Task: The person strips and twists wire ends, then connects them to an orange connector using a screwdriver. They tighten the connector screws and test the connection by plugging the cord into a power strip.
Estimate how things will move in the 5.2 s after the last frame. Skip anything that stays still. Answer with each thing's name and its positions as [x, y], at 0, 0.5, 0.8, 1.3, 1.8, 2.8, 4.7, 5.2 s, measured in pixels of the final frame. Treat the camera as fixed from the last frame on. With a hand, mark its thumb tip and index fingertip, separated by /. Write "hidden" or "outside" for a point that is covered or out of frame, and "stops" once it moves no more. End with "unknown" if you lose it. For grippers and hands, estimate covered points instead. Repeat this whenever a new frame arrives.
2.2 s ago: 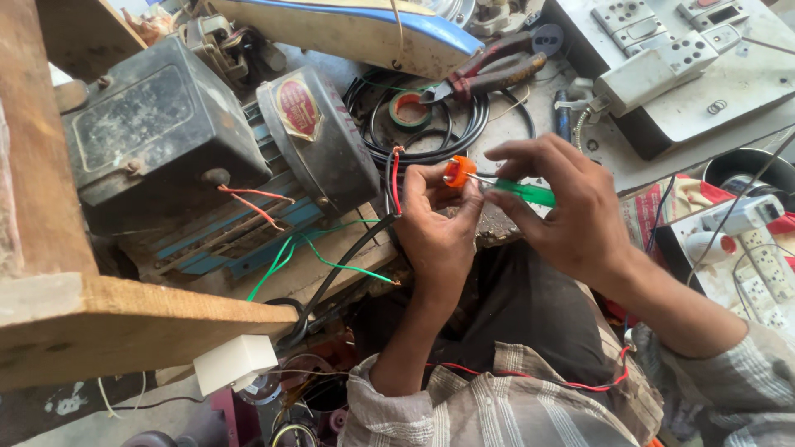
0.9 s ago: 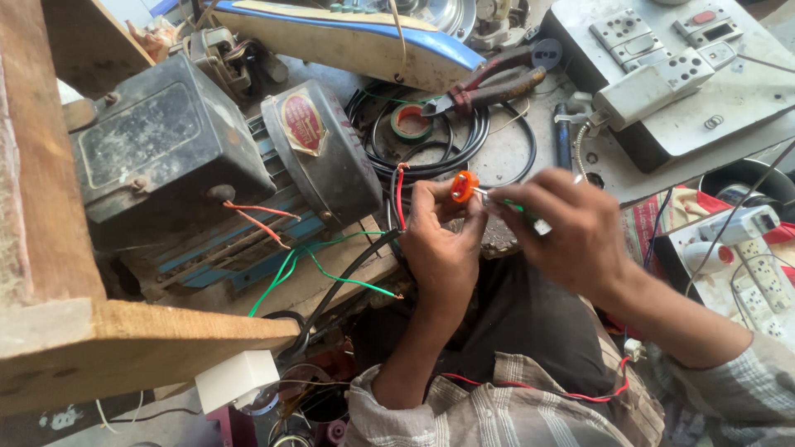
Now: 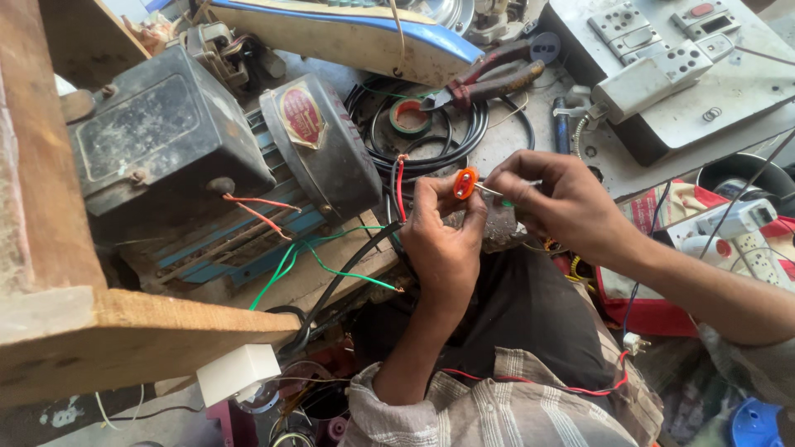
green-handled screwdriver: [509, 201] [493, 192] [524, 201] [521, 210] [529, 209] [497, 201] hidden hidden
left hand: [478, 190]/[458, 183] [477, 191]/[456, 182] [477, 192]/[456, 181] [478, 193]/[458, 184] [481, 198]/[460, 188] [479, 200]/[464, 194] [473, 329]/[475, 320] [466, 324]/[466, 316]
right hand: [497, 190]/[489, 188] [495, 204]/[491, 185] [495, 201]/[495, 181] [498, 213]/[500, 172] [498, 208]/[508, 179] [506, 205]/[498, 194] unknown

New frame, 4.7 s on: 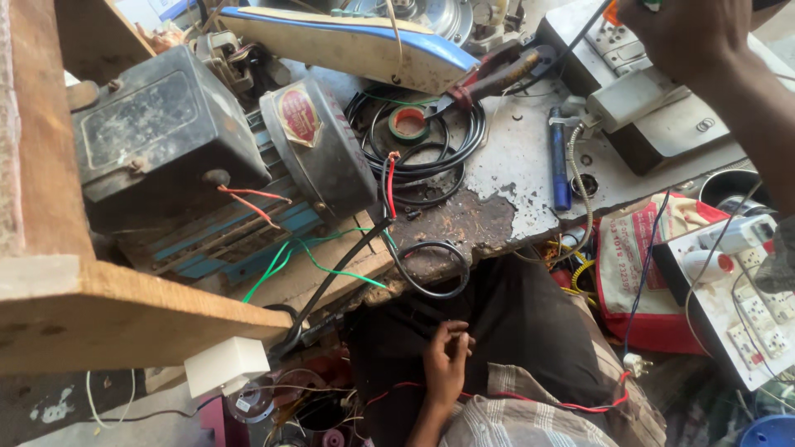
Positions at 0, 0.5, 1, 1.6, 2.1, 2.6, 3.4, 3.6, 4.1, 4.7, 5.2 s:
orange plug: hidden hidden hidden [443, 219] [409, 214] stops
green-handled screwdriver: hidden hidden hidden hidden [463, 187] [447, 333] [465, 82] [357, 199] [366, 208] [365, 158] [365, 117]
black power cord with red and black leads: [379, 228] [379, 228] [379, 228] [379, 228] [367, 251] [388, 320] [319, 262] [307, 231] [303, 208] hidden hidden
thin red motor wire: [257, 192] [257, 192] [257, 192] [257, 192] [257, 192] [257, 192] [257, 192] [257, 192] [257, 177] [257, 169] [273, 170]
left hand: [468, 329]/[470, 321] [462, 325]/[461, 317] [466, 324]/[465, 316] [469, 332]/[469, 323] [409, 407]/[386, 359] [380, 345]/[364, 339] [308, 259]/[302, 245] [301, 241]/[291, 226] [291, 204]/[269, 185] [294, 194]/[268, 162] [297, 195]/[267, 163]

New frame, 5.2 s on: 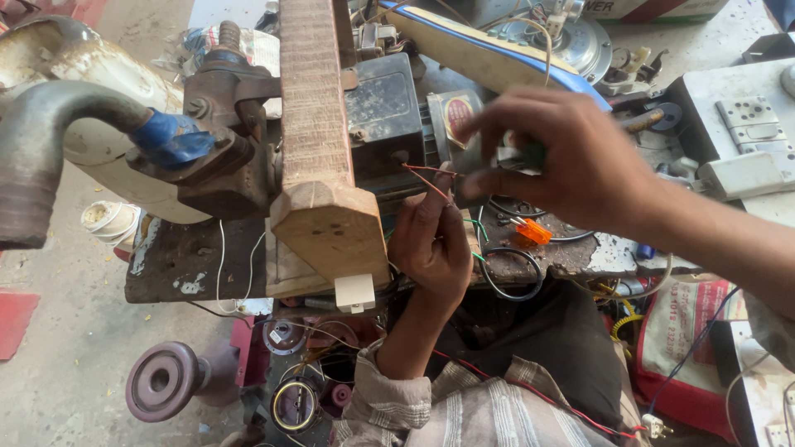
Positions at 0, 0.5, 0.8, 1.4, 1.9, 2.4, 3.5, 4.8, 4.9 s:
green-handled screwdriver: [532, 154] [511, 143] [514, 149] [521, 160] [527, 170] [504, 238] [573, 329] [540, 347] [548, 351]
green wire: [449, 233] [449, 233] [449, 233] [449, 233] [449, 233] [449, 233] [428, 240] [427, 311] [432, 312]
left hand: [444, 194]/[441, 166] [446, 195]/[442, 170] [447, 197]/[443, 172] [447, 199]/[444, 175] [446, 206]/[439, 180] [480, 360]/[475, 327] [464, 290]/[478, 283] [477, 370]/[483, 344] [483, 362]/[498, 349]
right hand: [476, 180]/[470, 157] [463, 184]/[477, 178] [477, 190]/[475, 161] [481, 181]/[460, 168] [478, 194]/[475, 186] [484, 245]/[486, 225] [526, 327]/[524, 311] [493, 342]/[488, 309] [493, 348]/[487, 327]

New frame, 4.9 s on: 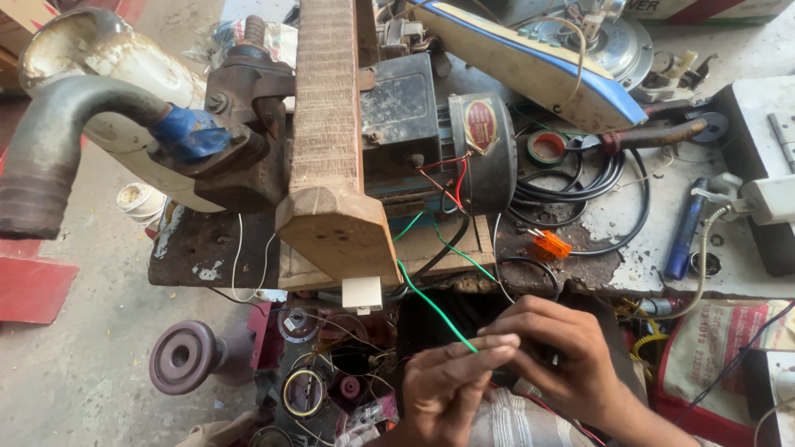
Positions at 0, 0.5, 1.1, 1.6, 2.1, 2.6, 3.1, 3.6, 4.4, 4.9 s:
green-handled screwdriver: [556, 361] [601, 390] [512, 220] [571, 307] [554, 321] [558, 314] [572, 298] [570, 285] [580, 279] [587, 266]
green wire: [437, 313] [443, 325] [428, 293] [415, 278] [410, 271] [413, 267] [416, 266] [420, 261] [413, 252] [406, 253]
left hand: [487, 368]/[503, 356] [506, 353]/[497, 342] [466, 332]/[464, 316] [468, 291]/[464, 263] [471, 299]/[481, 247] [472, 288]/[487, 242] [480, 276]/[491, 252] [497, 271]/[496, 255] [497, 257]/[505, 232] [495, 260]/[513, 235]
right hand: [499, 355]/[494, 332] [531, 358]/[532, 338] [444, 222]/[457, 178] [513, 272]/[507, 258] [515, 261]/[505, 254] [529, 268]/[512, 249] [531, 280]/[522, 249] [536, 270]/[527, 243] [543, 261]/[538, 236] [543, 244]/[541, 256]

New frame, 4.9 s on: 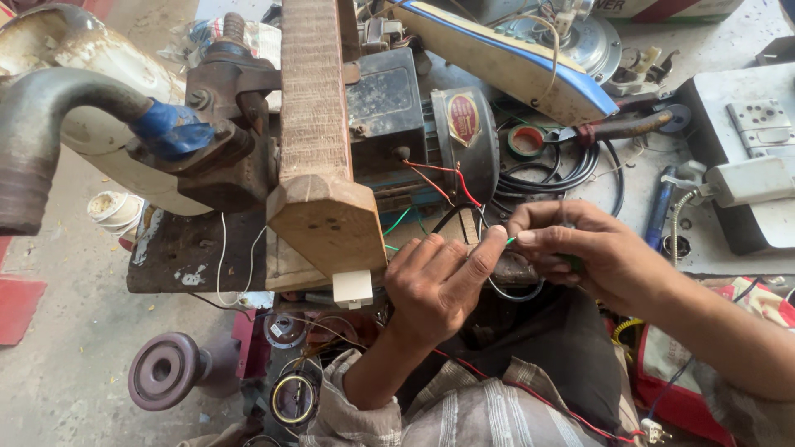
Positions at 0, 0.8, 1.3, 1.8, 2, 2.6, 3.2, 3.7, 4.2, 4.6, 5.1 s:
green-handled screwdriver: [571, 255] [594, 252] [591, 282] [583, 207] [582, 211] [579, 221] [575, 235] [549, 261] [547, 265] [547, 278] [513, 230]
green wire: [422, 228] [422, 228] [422, 228] [422, 228] [422, 228] [422, 228] [422, 228] [422, 228] [429, 230] [427, 217] [430, 198]
green wire: [396, 250] [467, 260] [514, 230] [518, 232] [516, 228] [515, 238] [508, 242] [491, 247] [484, 259] [472, 213] [472, 213]
left hand: [483, 252]/[500, 226] [494, 239]/[510, 224] [492, 233]/[503, 218] [497, 243]/[508, 222] [492, 239]/[504, 222] [493, 247]/[504, 229] [489, 241]/[495, 232] [477, 265]/[482, 240] [458, 265]/[461, 238] [446, 250]/[444, 236] [449, 227]/[425, 223]
right hand: [529, 235]/[528, 247] [534, 242]/[542, 227] [539, 229]/[543, 213] [530, 237]/[536, 229] [533, 243]/[528, 216] [523, 248]/[529, 234] [515, 267]/[515, 246] [500, 277]/[501, 262] [495, 271]/[502, 256] [491, 250]/[499, 221] [477, 216]/[474, 188]

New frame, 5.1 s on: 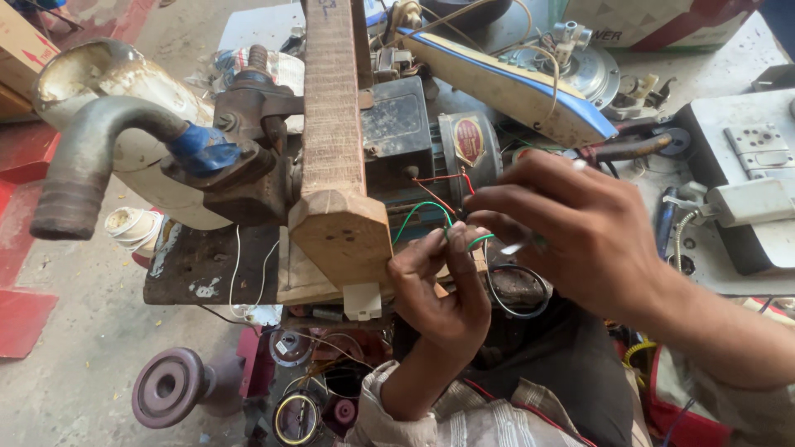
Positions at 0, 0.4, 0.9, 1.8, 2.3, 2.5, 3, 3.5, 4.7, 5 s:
green-handled screwdriver: [522, 243] hidden hidden hidden [531, 168] [536, 171] [547, 177] [537, 164] [534, 167] [656, 245]
black power cord with red and black leads: [463, 219] [462, 212] [465, 209] [474, 209] [476, 210] [474, 210] [475, 212] [478, 209] [475, 210] [472, 223]
green wire: [442, 211] [432, 196] [430, 199] [428, 197] [425, 199] [426, 199] [425, 199] [427, 198] [429, 198] [425, 207]
thin red motor wire: [436, 197] [435, 191] [434, 186] [443, 185] [445, 187] [443, 187] [444, 188] [448, 186] [447, 189] [438, 201]
left hand: [460, 239]/[437, 234] [457, 224]/[437, 214] [457, 218]/[453, 203] [465, 215]/[463, 200] [462, 215]/[463, 200] [463, 216]/[464, 203] [462, 218]/[464, 203] [464, 219]/[466, 205] [464, 218]/[465, 205] [459, 276]/[425, 247]
right hand: [487, 229]/[484, 203] [491, 219]/[461, 201] [483, 199]/[461, 193] [496, 204]/[479, 176] [486, 202]/[479, 195] [502, 202]/[483, 179] [507, 203]/[488, 186] [491, 207]/[482, 190] [487, 208]/[480, 192] [585, 272]/[579, 217]

